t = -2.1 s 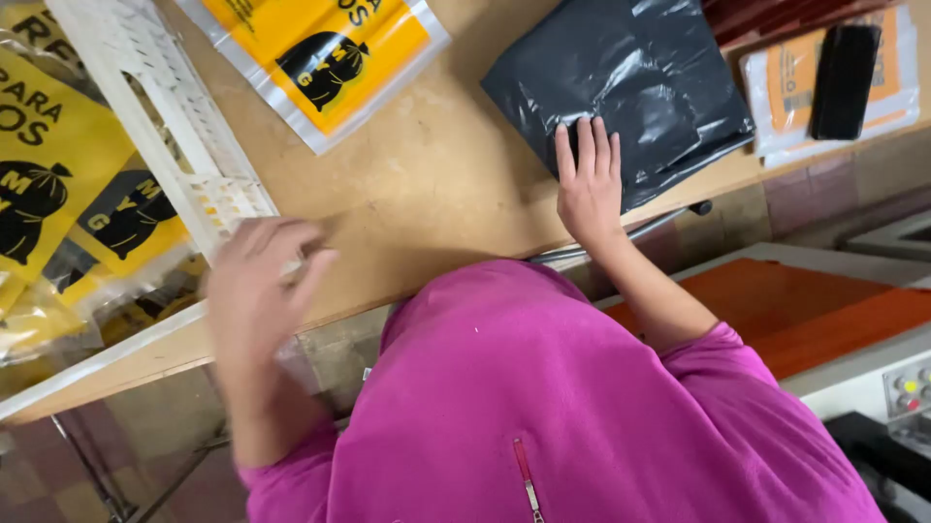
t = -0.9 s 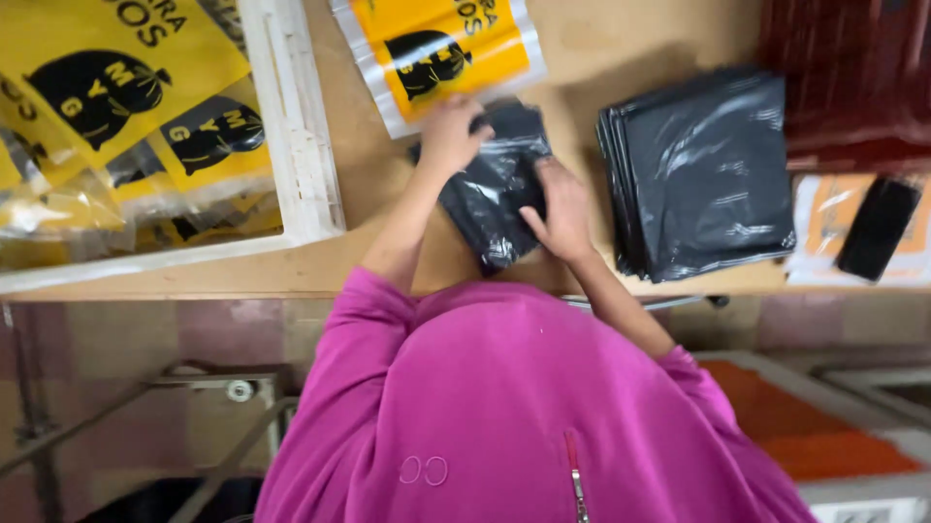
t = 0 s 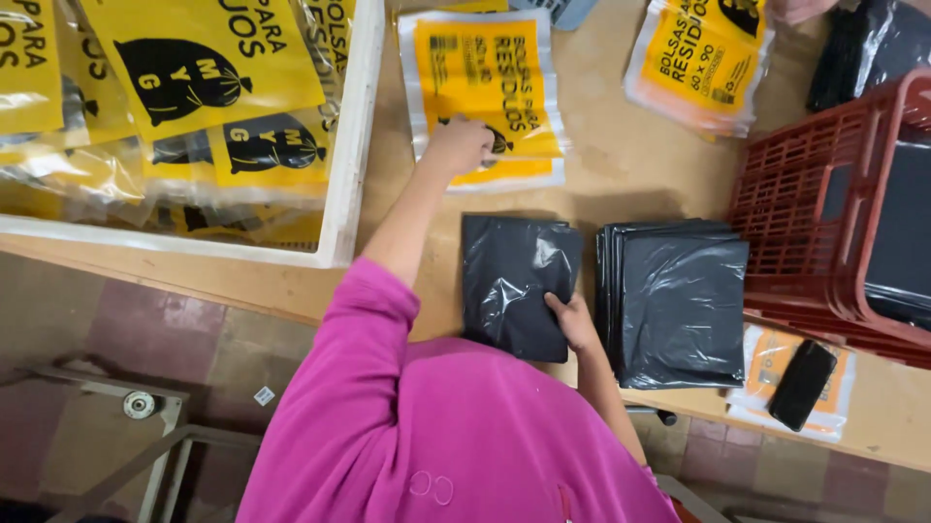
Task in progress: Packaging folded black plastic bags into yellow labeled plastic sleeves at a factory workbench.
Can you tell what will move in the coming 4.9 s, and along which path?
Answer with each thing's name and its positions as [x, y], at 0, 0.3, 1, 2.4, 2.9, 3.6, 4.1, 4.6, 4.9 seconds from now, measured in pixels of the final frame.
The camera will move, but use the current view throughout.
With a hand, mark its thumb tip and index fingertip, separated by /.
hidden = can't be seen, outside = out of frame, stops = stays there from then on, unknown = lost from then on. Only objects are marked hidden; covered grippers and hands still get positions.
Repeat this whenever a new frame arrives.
folded black plastic bags: [519, 283] [531, 257] [581, 270] [484, 271] [505, 268] [500, 306] hidden hidden hidden
yellow labeled plastic sleeve: [484, 99] [498, 126] [488, 104] [488, 172] [535, 193] [500, 270] [573, 345] outside outside
folded black plastic bags: [681, 305] [681, 305] [681, 305] [681, 305] [681, 305] [681, 305] [681, 305] [681, 305] [742, 316]
left hand: [484, 151]/[484, 155] [459, 222]/[484, 199] [492, 169]/[487, 176] [417, 266]/[426, 249] [471, 223]/[466, 220] [434, 329]/[431, 325] [490, 308]/[508, 274] outside [82, 155]/[92, 126]
right hand: [547, 294]/[544, 293] [562, 255]/[563, 254] [609, 301]/[610, 293] [541, 244]/[541, 245] [574, 247]/[569, 246] [550, 336]/[553, 351] [629, 414]/[612, 414] [619, 292]/[654, 270] [648, 313]/[671, 294]

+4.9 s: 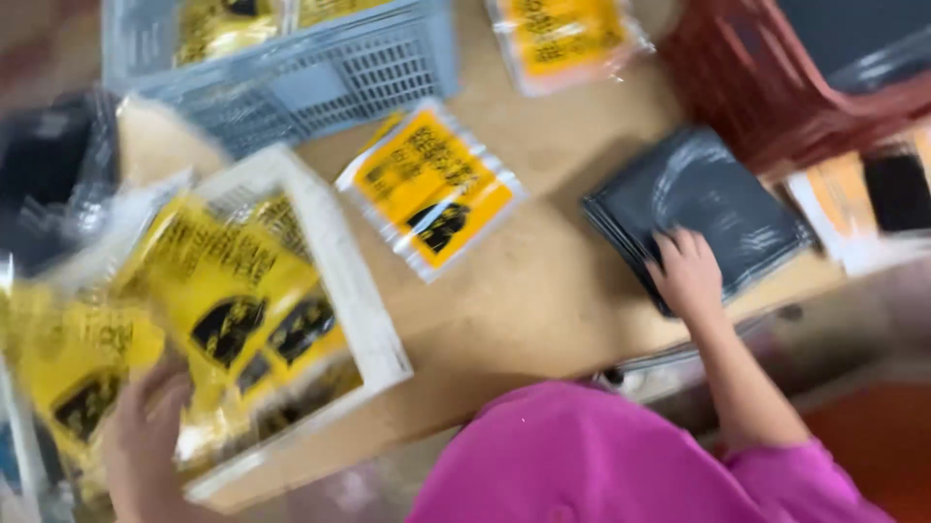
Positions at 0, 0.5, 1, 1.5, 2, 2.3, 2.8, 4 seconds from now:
yellow labeled plastic sleeve: [80, 363] [132, 346] stops
folded black plastic bags: [698, 215] [569, 266] [528, 281] [545, 319] [550, 323] [539, 316] [553, 303] [491, 337]
yellow labeled plastic sleeve: [432, 186] [432, 186] [432, 186] [432, 186] [439, 193] [444, 211] [443, 237] [433, 240]
left hand: [181, 393]/[181, 371] [496, 320]/[467, 289] [500, 254]/[464, 240] [488, 261]/[485, 251] [460, 244]/[455, 249] [462, 256]/[466, 259] [473, 308]/[467, 295] [443, 318]/[425, 310]
right hand: [650, 261]/[655, 233] [543, 327]/[541, 312] [560, 312]/[559, 270] [567, 288]/[584, 293] [586, 317]/[588, 324] [579, 304]/[577, 299] [595, 304]/[584, 284] [525, 259]/[537, 248]

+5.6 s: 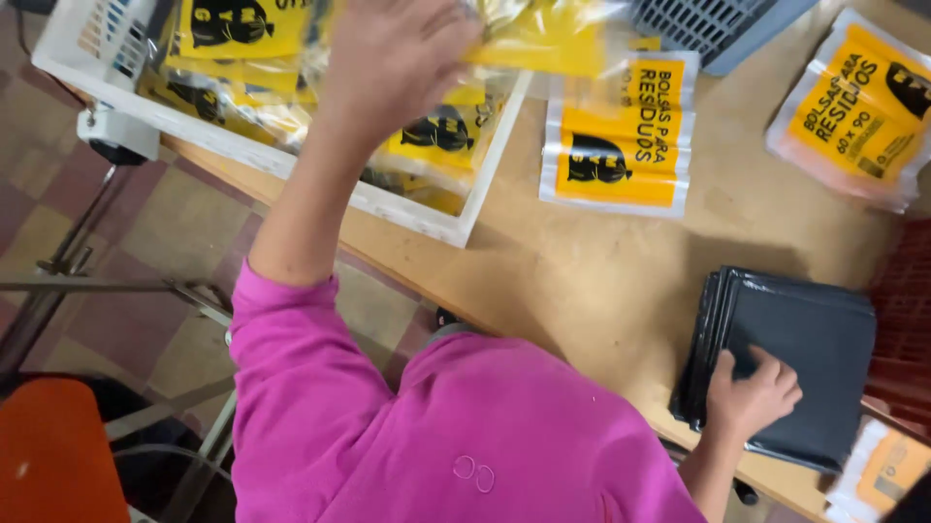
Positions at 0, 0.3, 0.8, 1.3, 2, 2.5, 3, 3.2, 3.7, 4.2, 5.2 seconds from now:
yellow labeled plastic sleeve: [538, 36] [451, 29] [451, 29] [451, 29] [451, 29] [451, 29] hidden hidden hidden hidden hidden
yellow sleeve filled with black bags: [393, 43] [393, 43] outside outside [428, 35] [355, 25] [426, 68] [440, 48] [431, 61] stops
folded black plastic bags: [786, 363] [786, 363] [786, 363] [786, 363] [786, 363] [786, 363] [786, 363] [786, 363] [786, 363] [798, 387] [592, 317]
left hand: [466, 68]/[449, 54] [352, 63]/[347, 75] outside outside [398, 72]/[401, 68] outside/[341, 6] [354, 101]/[336, 77] [422, 106]/[416, 36] [472, 194]/[496, 154] [560, 343]/[572, 331] [615, 234]/[615, 236]
right hand: [730, 357]/[755, 353] [726, 358]/[772, 362] [720, 359]/[767, 363] [720, 359]/[764, 362] [714, 356]/[757, 358] [715, 357]/[758, 359] [717, 352]/[759, 349] [721, 355]/[744, 351] [736, 389]/[756, 375] [711, 376]/[721, 366] [621, 328]/[632, 333]

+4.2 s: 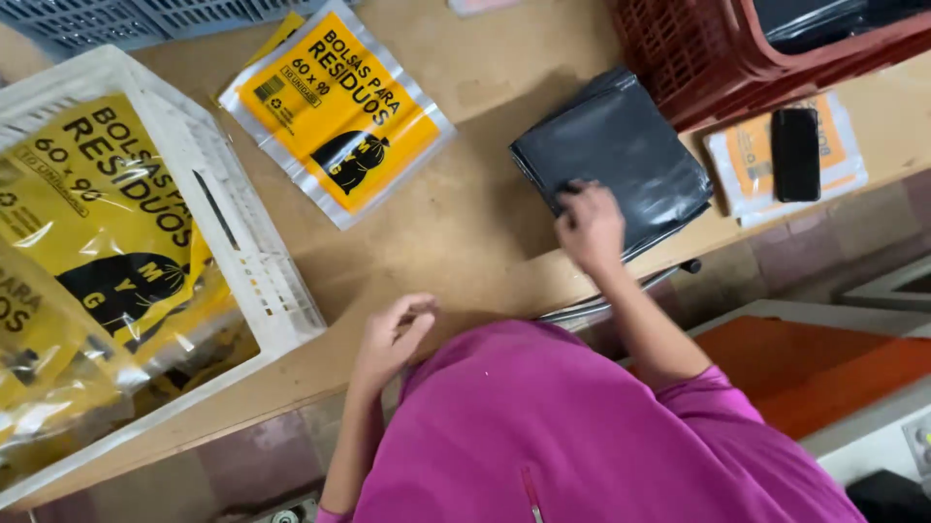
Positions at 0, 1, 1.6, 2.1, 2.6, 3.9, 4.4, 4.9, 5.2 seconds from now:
folded black plastic bags: [614, 163] [455, 261] [462, 250] [477, 243] [488, 253] [438, 276] hidden hidden hidden
yellow labeled plastic sleeve: [337, 116] [337, 116] [343, 116] [352, 150] [354, 157] [384, 179] [442, 229] [327, 221] [55, 237]
left hand: [434, 320]/[436, 299] [402, 187]/[404, 187] [361, 156]/[364, 158] [383, 213]/[381, 214] [388, 203]/[386, 206] [372, 275]/[366, 284] [462, 324]/[418, 272] [93, 409]/[49, 399] [48, 345]/outside
right hand: [564, 213]/[560, 200] [488, 237]/[500, 231] [501, 247]/[492, 228] [515, 238]/[501, 222] [520, 253]/[511, 237] [473, 220]/[475, 232] [495, 262]/[506, 280] [538, 223]/[550, 188] [579, 215]/[584, 201]

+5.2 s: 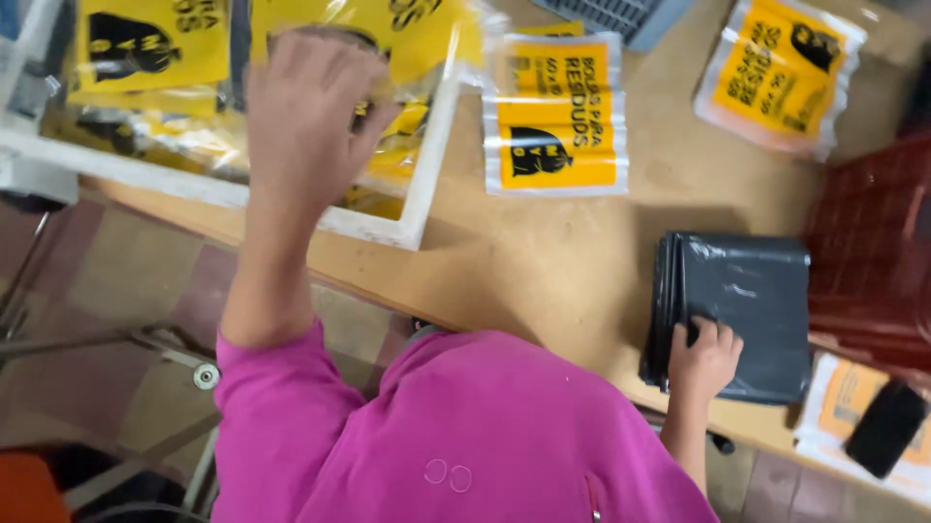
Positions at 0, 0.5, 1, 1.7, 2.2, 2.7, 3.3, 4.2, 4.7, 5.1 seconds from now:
yellow labeled plastic sleeve: [371, 44] [346, 107] stops
folded black plastic bags: [738, 317] [604, 267] [542, 268] [558, 288] [562, 295] [590, 286] [608, 299] [534, 281] [535, 265] [492, 267]
yellow labeled plastic sleeve: [556, 116] [556, 116] [556, 116] [548, 128] [547, 127] [536, 132] [536, 143] [538, 146] [522, 135] [511, 135]
left hand: [394, 102]/[382, 77] [551, 262]/[553, 241] [550, 226]/[534, 203] [540, 184]/[552, 176] [531, 168]/[534, 172] [524, 186]/[522, 193] [534, 208]/[531, 211] [537, 201]/[532, 199] [527, 209]/[527, 172] [518, 198]/[512, 194]
right hand: [683, 329]/[697, 322] [546, 302]/[549, 294] [584, 275]/[597, 247] [602, 284]/[605, 274] [598, 303]/[597, 285] [626, 296]/[631, 278] [643, 313]/[658, 299] [564, 288]/[574, 273] [558, 282]/[563, 265] [519, 273]/[522, 253]

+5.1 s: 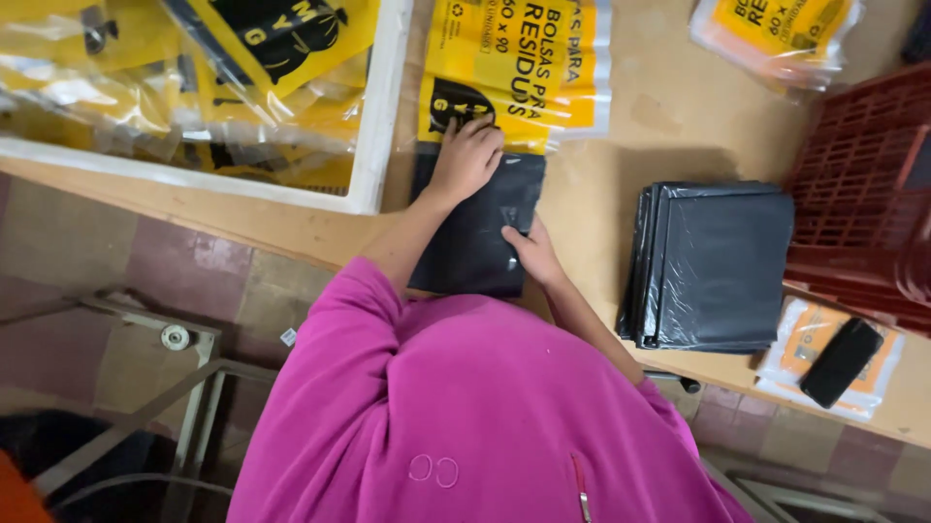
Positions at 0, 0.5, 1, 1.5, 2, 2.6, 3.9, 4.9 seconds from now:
folded black plastic bags: [474, 221] [474, 214] [471, 232] [485, 237] [475, 248] hidden hidden hidden
yellow labeled plastic sleeve: [498, 73] [505, 65] [532, 108] [528, 112] [494, 142] [611, 308] [390, 19] [390, 19]
folded black plastic bags: [713, 267] [713, 267] [713, 267] [713, 267] [713, 267] [713, 267] [767, 320] [547, 263]
left hand: [504, 147]/[498, 141] [448, 109]/[435, 114] [423, 137]/[427, 141] [436, 171]/[431, 152] [408, 214]/[413, 211] [564, 322]/[593, 254] [442, 340]/[461, 330] [527, 210]/[522, 189]
right hand: [504, 230]/[507, 208] [543, 163]/[539, 164] [560, 220]/[558, 222] [565, 205]/[574, 205] [543, 244]/[548, 242] [667, 319]/[669, 324] [705, 333]/[715, 314] [548, 272]/[573, 236]

